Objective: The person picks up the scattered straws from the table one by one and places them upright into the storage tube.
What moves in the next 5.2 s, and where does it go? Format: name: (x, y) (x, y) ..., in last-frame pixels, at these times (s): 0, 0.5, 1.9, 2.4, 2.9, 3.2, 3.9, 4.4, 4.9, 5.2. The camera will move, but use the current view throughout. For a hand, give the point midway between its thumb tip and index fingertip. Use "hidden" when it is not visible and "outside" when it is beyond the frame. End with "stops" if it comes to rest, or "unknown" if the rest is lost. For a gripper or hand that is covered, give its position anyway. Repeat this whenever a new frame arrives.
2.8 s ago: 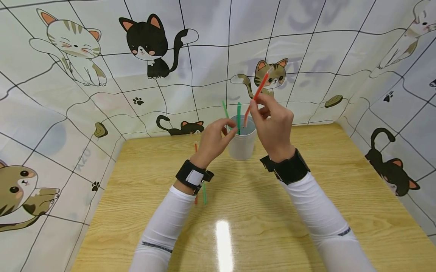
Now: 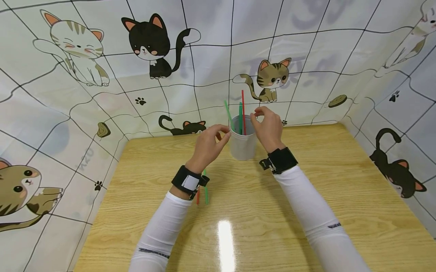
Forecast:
red straw: (198, 196) (198, 196) (198, 196) (198, 196) (198, 196) (198, 174) (198, 174) (196, 169) (195, 154) (197, 149)
left hand: (233, 132) (223, 138) (203, 147) (202, 150) (203, 158) (203, 162) (200, 164) (199, 161) (196, 147) (197, 142)
right hand: (255, 112) (243, 125) (227, 144) (226, 145) (225, 147) (226, 147) (225, 147) (224, 148) (218, 150) (214, 154)

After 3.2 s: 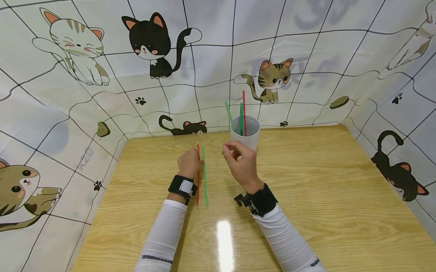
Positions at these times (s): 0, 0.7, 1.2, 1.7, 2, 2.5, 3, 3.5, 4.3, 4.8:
red straw: (198, 175) (198, 175) (196, 170) (195, 155) (197, 150) (199, 147) (195, 140) (199, 132) (229, 119) (236, 116)
left hand: (203, 163) (200, 164) (199, 161) (196, 148) (198, 143) (198, 141) (198, 140) (203, 133) (228, 118) (234, 114)
right hand: (226, 148) (225, 148) (224, 149) (219, 151) (214, 155) (208, 163) (213, 160) (226, 147) (241, 125) (248, 119)

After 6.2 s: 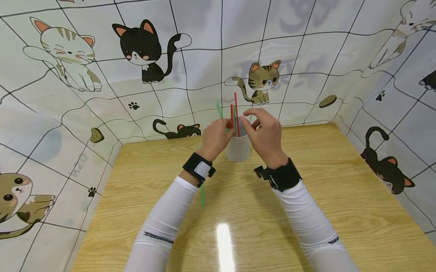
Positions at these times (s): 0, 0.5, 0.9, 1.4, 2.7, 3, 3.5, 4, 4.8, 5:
red straw: (233, 125) (229, 127) (225, 125) (220, 125) stops
left hand: (235, 128) (234, 131) (230, 133) (227, 135) (194, 140) (187, 144) (181, 148) (180, 148) (175, 148) (176, 148)
right hand: (245, 116) (243, 118) (242, 119) (239, 122) (222, 145) (219, 149) (216, 152) (207, 155) (203, 159) (204, 161)

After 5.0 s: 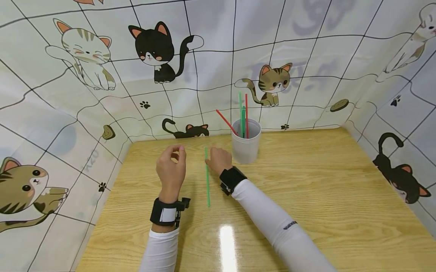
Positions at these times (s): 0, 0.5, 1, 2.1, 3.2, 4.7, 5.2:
light green straw: (208, 177) (207, 176) (207, 177) (199, 158) (195, 128) hidden (205, 117)
left hand: (185, 148) (184, 148) (184, 148) (186, 148) (203, 151) (204, 144) (217, 129)
right hand: (211, 161) (211, 166) (211, 167) (204, 153) (205, 128) (212, 124) (218, 118)

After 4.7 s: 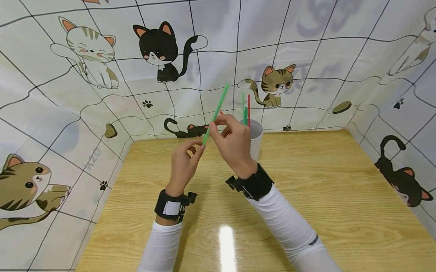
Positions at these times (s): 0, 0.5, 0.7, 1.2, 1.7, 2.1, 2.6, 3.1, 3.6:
light green straw: (215, 119) (220, 114) (222, 113) (231, 102) (242, 102) (242, 109) (243, 118) (243, 121) (244, 123)
left hand: (207, 144) (220, 129) (226, 125) (237, 119) (235, 122) (233, 123) (231, 124) (230, 126) (229, 128)
right hand: (215, 124) (222, 118) (225, 115) (235, 104) (243, 101) (244, 109) (244, 120) (245, 127) (245, 132)

